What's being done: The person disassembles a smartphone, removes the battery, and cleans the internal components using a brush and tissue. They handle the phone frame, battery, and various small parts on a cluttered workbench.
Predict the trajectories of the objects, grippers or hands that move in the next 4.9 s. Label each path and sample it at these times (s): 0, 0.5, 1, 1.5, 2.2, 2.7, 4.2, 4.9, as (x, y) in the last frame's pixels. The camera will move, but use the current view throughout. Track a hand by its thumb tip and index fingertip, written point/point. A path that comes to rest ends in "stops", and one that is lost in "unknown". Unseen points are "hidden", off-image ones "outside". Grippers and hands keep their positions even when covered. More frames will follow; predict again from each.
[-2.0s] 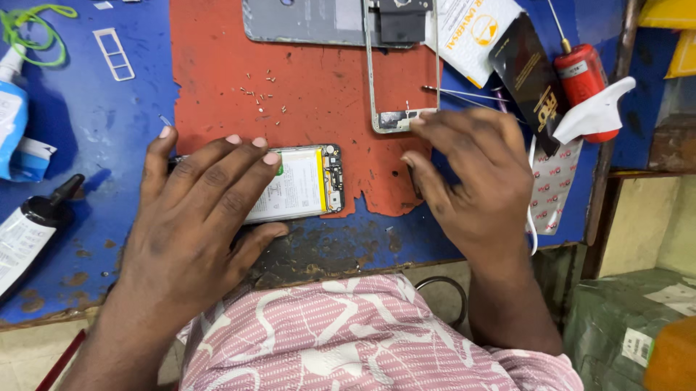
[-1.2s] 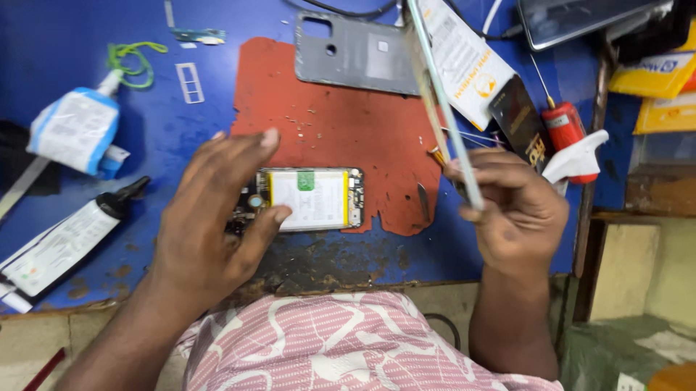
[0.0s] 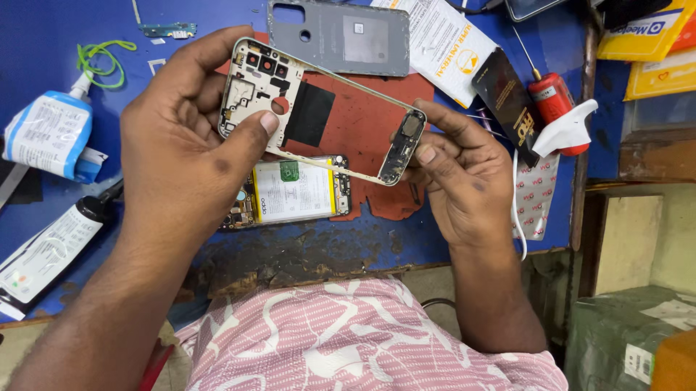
phone mid-frame with camera cover: (320, 111) (315, 111) (310, 112) (320, 92) (346, 79) (337, 76) (241, 182) (218, 143)
gold precision screwdriver: (427, 140) (427, 140) (427, 140) (427, 140) (427, 140) (427, 140) (427, 140) (500, 141)
left hand: (274, 114)/(248, 33) (270, 116)/(240, 33) (266, 123)/(231, 37) (273, 139)/(226, 29) (341, 174)/(340, 119) (344, 173)/(337, 118) (322, 223)/(328, 154) (320, 197)/(323, 165)
right hand: (425, 149)/(424, 107) (414, 152)/(417, 105) (388, 175)/(395, 110) (387, 169)/(398, 110) (373, 173)/(377, 130) (373, 170)/(375, 130) (321, 230)/(332, 191) (469, 149)/(489, 134)

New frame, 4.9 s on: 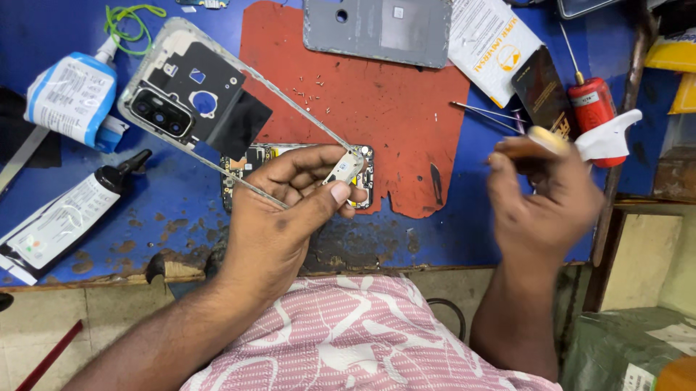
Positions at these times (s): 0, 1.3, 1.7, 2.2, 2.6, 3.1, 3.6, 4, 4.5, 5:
gold precision screwdriver: (533, 146) (392, 203) (388, 196) (399, 196) (418, 195) (433, 187) (411, 198) (397, 194) (382, 201) (415, 202)
right hand: (496, 151)/(521, 137) (370, 219)/(389, 216) (394, 206)/(409, 205) (378, 202)/(414, 194) (410, 196)/(460, 183) (425, 195)/(486, 158) (402, 200)/(448, 179) (394, 203)/(426, 191) (388, 203)/(399, 207) (399, 196)/(443, 180)

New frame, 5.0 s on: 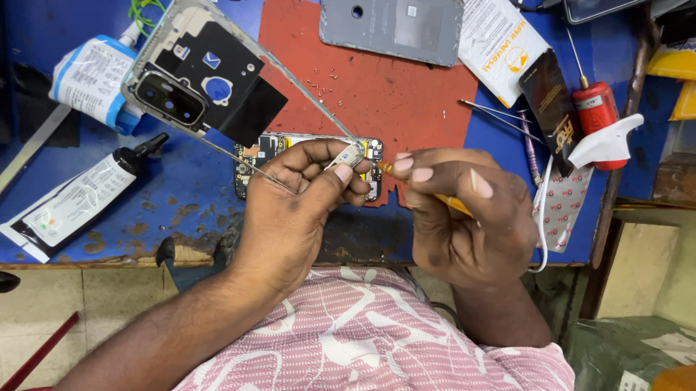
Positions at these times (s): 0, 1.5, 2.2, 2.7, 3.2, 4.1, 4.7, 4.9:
phone mid-frame with camera cover: (246, 104) (240, 104) (235, 103) (237, 103) (235, 89) (431, 191) (440, 190) (441, 191)
gold precision screwdriver: (426, 189) (394, 201) (396, 186) (396, 179) (517, 152) (547, 171) (460, 178) (453, 185)
left hand: (344, 166)/(352, 154) (337, 160)/(348, 153) (339, 159)/(350, 147) (338, 158)/(349, 144) (342, 150)/(342, 129) (386, 226)/(396, 169) (385, 225)/(387, 183) (380, 217)/(385, 188)
right hand: (408, 187)/(455, 168) (357, 232)/(361, 218) (372, 217)/(395, 202) (392, 185)/(402, 185) (521, 157)/(610, 137) (566, 180)/(581, 168) (435, 179)/(461, 168) (429, 184)/(454, 171)

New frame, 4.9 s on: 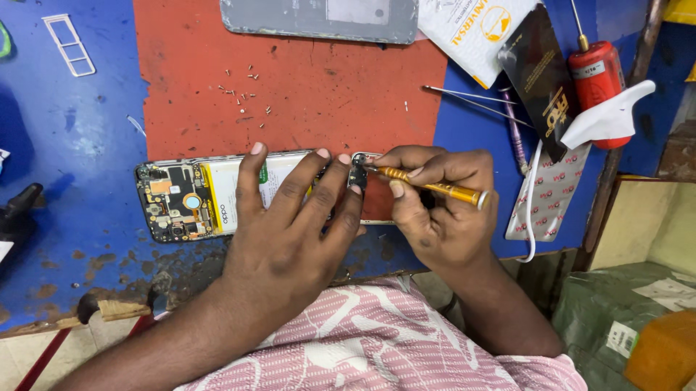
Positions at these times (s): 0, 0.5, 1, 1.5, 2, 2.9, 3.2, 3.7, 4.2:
gold precision screwdriver: (426, 184) (426, 184) (423, 187) (424, 177) (431, 197) (417, 201) (418, 202) (409, 211) (395, 222)
left hand: (346, 224)/(349, 190) (341, 224)/(349, 192) (343, 225)/(349, 194) (365, 201)/(348, 147) (360, 188)/(353, 164) (354, 182)/(353, 157) stops
right hand: (399, 183)/(426, 167) (398, 183)/(426, 168) (393, 184)/(423, 174) (400, 177)/(425, 162) (400, 190)/(436, 182) (386, 196)/(406, 191) (388, 197)/(417, 186) (380, 207)/(406, 193) (364, 212)/(395, 205)

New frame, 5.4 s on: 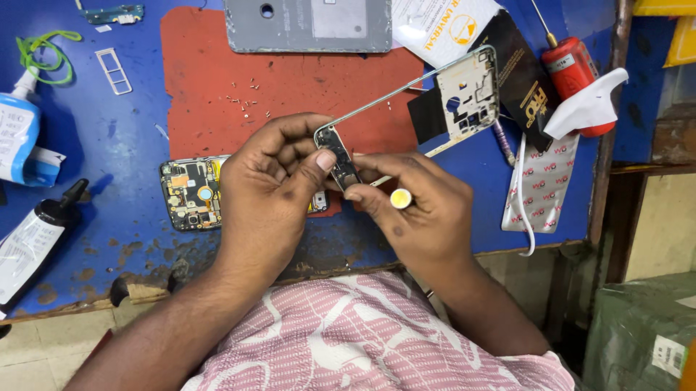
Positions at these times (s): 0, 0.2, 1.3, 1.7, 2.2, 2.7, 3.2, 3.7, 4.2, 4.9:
phone mid-frame with camera cover: (411, 122) (404, 122) (410, 127) (424, 126) (436, 158) (417, 180) (215, 188) (222, 210) (228, 214) (238, 219)
gold precision screwdriver: (398, 195) (422, 184) (423, 177) (421, 193) (383, 236) (341, 252) (430, 184) (396, 176) (405, 168) (375, 175)
left hand: (328, 155)/(326, 122) (342, 177)/(337, 120) (333, 179)/(323, 106) (332, 172)/(319, 117) (325, 169)/(322, 114) (330, 168)/(329, 113) (319, 152)/(320, 89) (332, 186)/(342, 126) (331, 179)/(339, 128) (333, 180)/(343, 128)
right hand: (352, 187)/(360, 157) (368, 177)/(367, 156) (369, 180)/(364, 149) (354, 190)/(366, 151) (339, 199)/(366, 177) (342, 210)/(336, 199) (375, 177)/(374, 166) (347, 184)/(340, 188) (360, 166)/(353, 177) (335, 184)/(348, 193)

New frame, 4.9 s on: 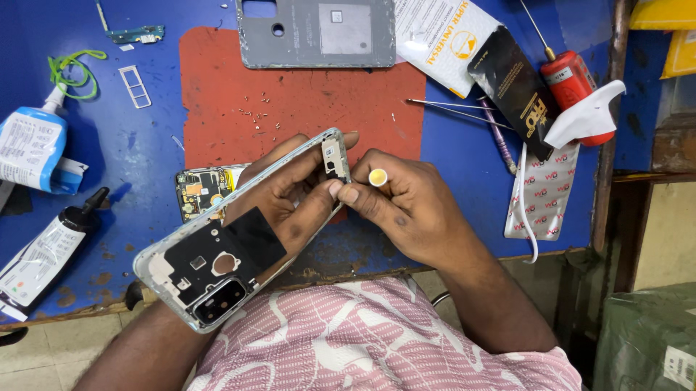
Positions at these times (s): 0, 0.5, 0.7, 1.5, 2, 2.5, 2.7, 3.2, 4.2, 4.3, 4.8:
phone mid-frame with camera cover: (248, 226) (249, 228) (251, 232) (295, 216) (276, 222) (248, 210) (242, 208) (239, 209) (240, 215) (240, 217) (248, 226)
gold precision screwdriver: (380, 184) (385, 184) (408, 167) (405, 154) (398, 153) (404, 149) (401, 152) (394, 157) (440, 163) (455, 168) (390, 230)
left hand: (339, 188)/(349, 138) (336, 186)/(348, 136) (343, 183)/(354, 136) (344, 170)/(350, 136) (337, 173)/(344, 136) (347, 182)/(367, 140) (341, 184)/(363, 145) (341, 190)/(364, 149) (335, 178)/(351, 144) (332, 179)/(347, 144) (333, 173)/(340, 137)
right hand: (341, 192)/(354, 201) (346, 188)/(350, 189) (360, 177)/(354, 163) (361, 164)/(358, 163) (352, 163)/(350, 162) (364, 167)/(364, 169) (362, 169)/(355, 169) (358, 172)/(331, 158) (428, 135)/(394, 152) (491, 142)/(431, 158) (361, 203)/(378, 203)

